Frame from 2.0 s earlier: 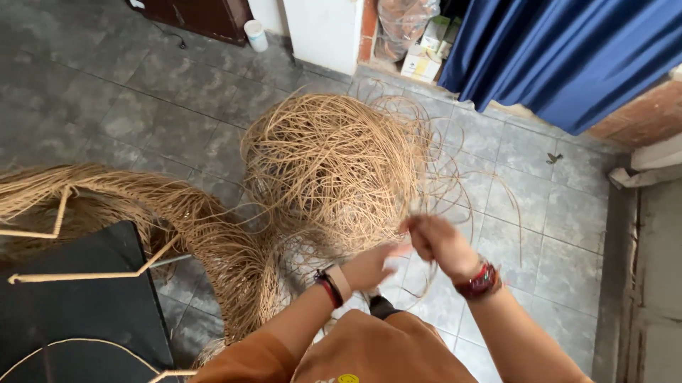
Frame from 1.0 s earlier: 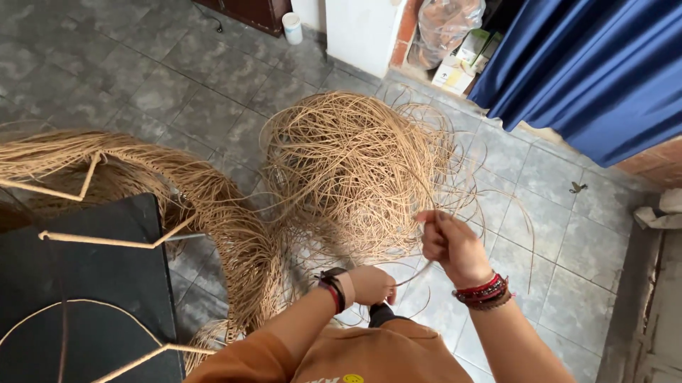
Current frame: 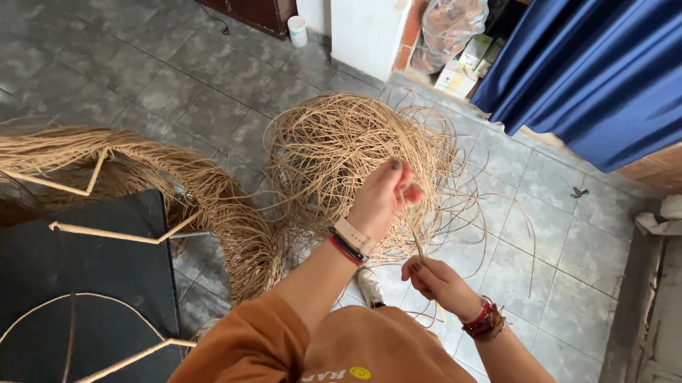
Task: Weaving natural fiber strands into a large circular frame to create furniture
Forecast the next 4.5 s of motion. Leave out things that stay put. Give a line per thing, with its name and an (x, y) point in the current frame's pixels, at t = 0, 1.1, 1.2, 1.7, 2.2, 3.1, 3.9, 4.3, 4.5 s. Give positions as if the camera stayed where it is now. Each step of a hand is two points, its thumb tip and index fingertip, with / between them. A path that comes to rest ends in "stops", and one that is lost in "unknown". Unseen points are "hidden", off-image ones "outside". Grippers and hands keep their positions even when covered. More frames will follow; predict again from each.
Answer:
long tan fiber strand: (416, 236) (482, 249) (462, 251) (419, 178) (292, 255) outside outside outside outside
left hand: (400, 166)/(412, 177) (407, 227)/(394, 250) (439, 256)/(436, 248) (312, 239)/(304, 212) (258, 365)/(267, 370) outside outside outside outside
right hand: (415, 262)/(404, 281) (505, 266)/(497, 273) (481, 263)/(477, 269) (448, 172)/(456, 181) (320, 224)/(318, 225) outside outside outside outside

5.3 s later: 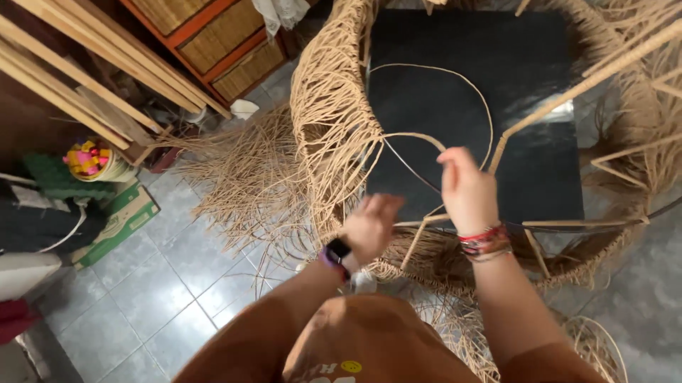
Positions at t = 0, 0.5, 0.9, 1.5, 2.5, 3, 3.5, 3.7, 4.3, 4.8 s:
long tan fiber strand: (424, 138) (424, 190) (425, 212) (425, 203) (415, 200) (409, 201) (405, 198) (406, 198) (402, 197) (400, 196)
left hand: (394, 221)/(407, 204) (407, 223)/(401, 226) (424, 210)/(422, 209) (415, 240)/(410, 234) (408, 255)/(416, 254) (408, 246)/(420, 241) (405, 236)/(408, 224) (386, 285)/(381, 287) (397, 258)/(389, 261) (388, 260)/(385, 261)
right hand: (450, 165)/(440, 159) (435, 224)/(436, 201) (423, 233)/(426, 231) (428, 226)/(418, 229) (417, 223)/(409, 211) (412, 220)/(399, 207) (405, 218)/(395, 206) (409, 219)/(397, 207) (406, 216)/(394, 205) (404, 216)/(393, 203)

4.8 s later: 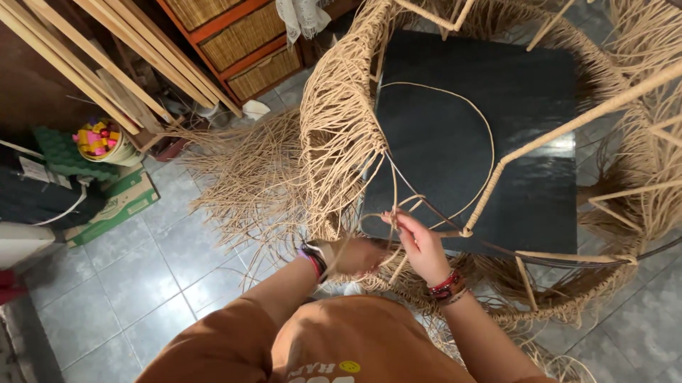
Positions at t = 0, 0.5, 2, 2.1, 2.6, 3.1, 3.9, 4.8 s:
long tan fiber strand: (395, 207) (401, 203) (414, 194) (415, 193) (412, 191) (417, 196) (407, 207) (331, 178)
left hand: (377, 270)/(374, 271) (384, 230)/(391, 229) (420, 161)/(419, 165) (419, 151)/(421, 157) (420, 132)/(420, 138) (379, 173)/(389, 189) (383, 204)/(386, 218) (285, 218)/(275, 197)
right hand: (397, 227)/(387, 213) (401, 226)/(395, 214) (412, 236)/(400, 233) (414, 236)/(402, 233) (404, 246)/(394, 247) (390, 249)/(381, 253) (420, 203)/(422, 199) (393, 173)/(396, 159)

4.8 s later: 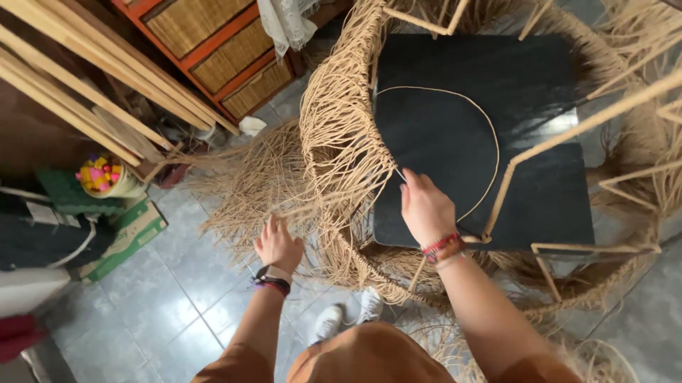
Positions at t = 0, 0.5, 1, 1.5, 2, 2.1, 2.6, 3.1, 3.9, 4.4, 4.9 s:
left hand: (299, 241)/(285, 220) (459, 370)/(468, 375) outside outside outside outside outside outside outside outside outside
right hand: (404, 188)/(405, 173) outside/(488, 364) outside outside outside outside outside outside outside outside outside

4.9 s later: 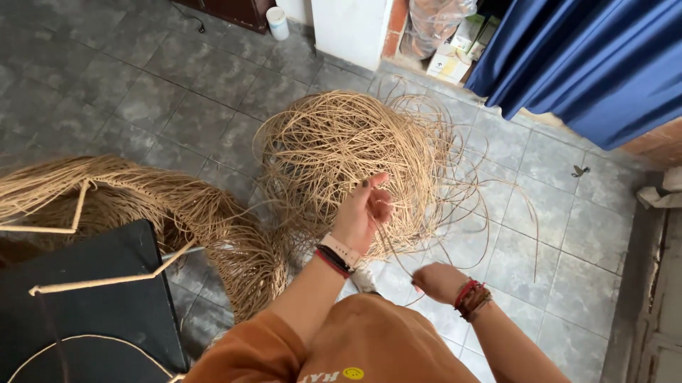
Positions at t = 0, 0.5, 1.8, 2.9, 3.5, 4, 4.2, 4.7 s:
long tan fiber strand: (390, 245) (392, 243) (412, 226) (386, 227) (374, 223) (397, 196) (391, 219) (398, 192)
left hand: (367, 181)/(385, 176) (385, 214)/(404, 215) (406, 222)/(422, 228) (370, 176)/(388, 175) (362, 173)/(382, 167) (383, 203)/(394, 193) (388, 184)/(396, 196) (407, 251)/(412, 215)
right hand: (412, 280)/(419, 289) (411, 232)/(403, 246) (417, 247)/(401, 239) (398, 246)/(394, 253) (395, 246)/(389, 250) (402, 207)/(394, 219) (392, 238)/(385, 244) (402, 201)/(393, 213)

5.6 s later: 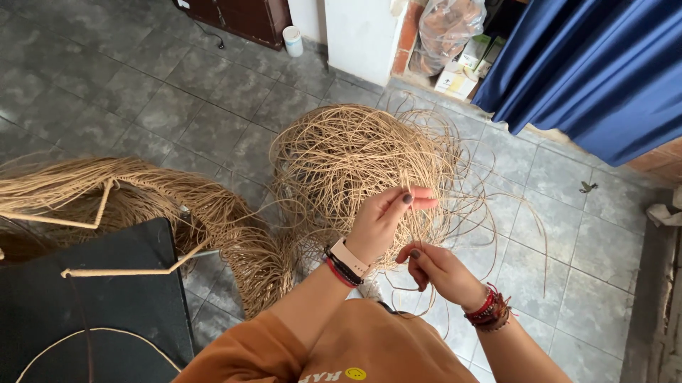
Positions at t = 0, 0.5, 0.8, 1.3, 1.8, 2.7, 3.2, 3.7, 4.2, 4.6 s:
long tan fiber strand: (413, 226) (475, 235) (449, 259) (401, 249) (314, 261) outside outside outside outside outside
left hand: (408, 193)/(430, 192) (368, 190)/(385, 196) (451, 287)/(452, 252) (413, 275)/(401, 212) (336, 284)/(290, 245) outside outside outside outside outside
right hand: (415, 251)/(402, 264) (495, 250)/(487, 257) (444, 276)/(444, 283) (419, 249)/(418, 248) (326, 248)/(314, 252) outside outside outside outside outside

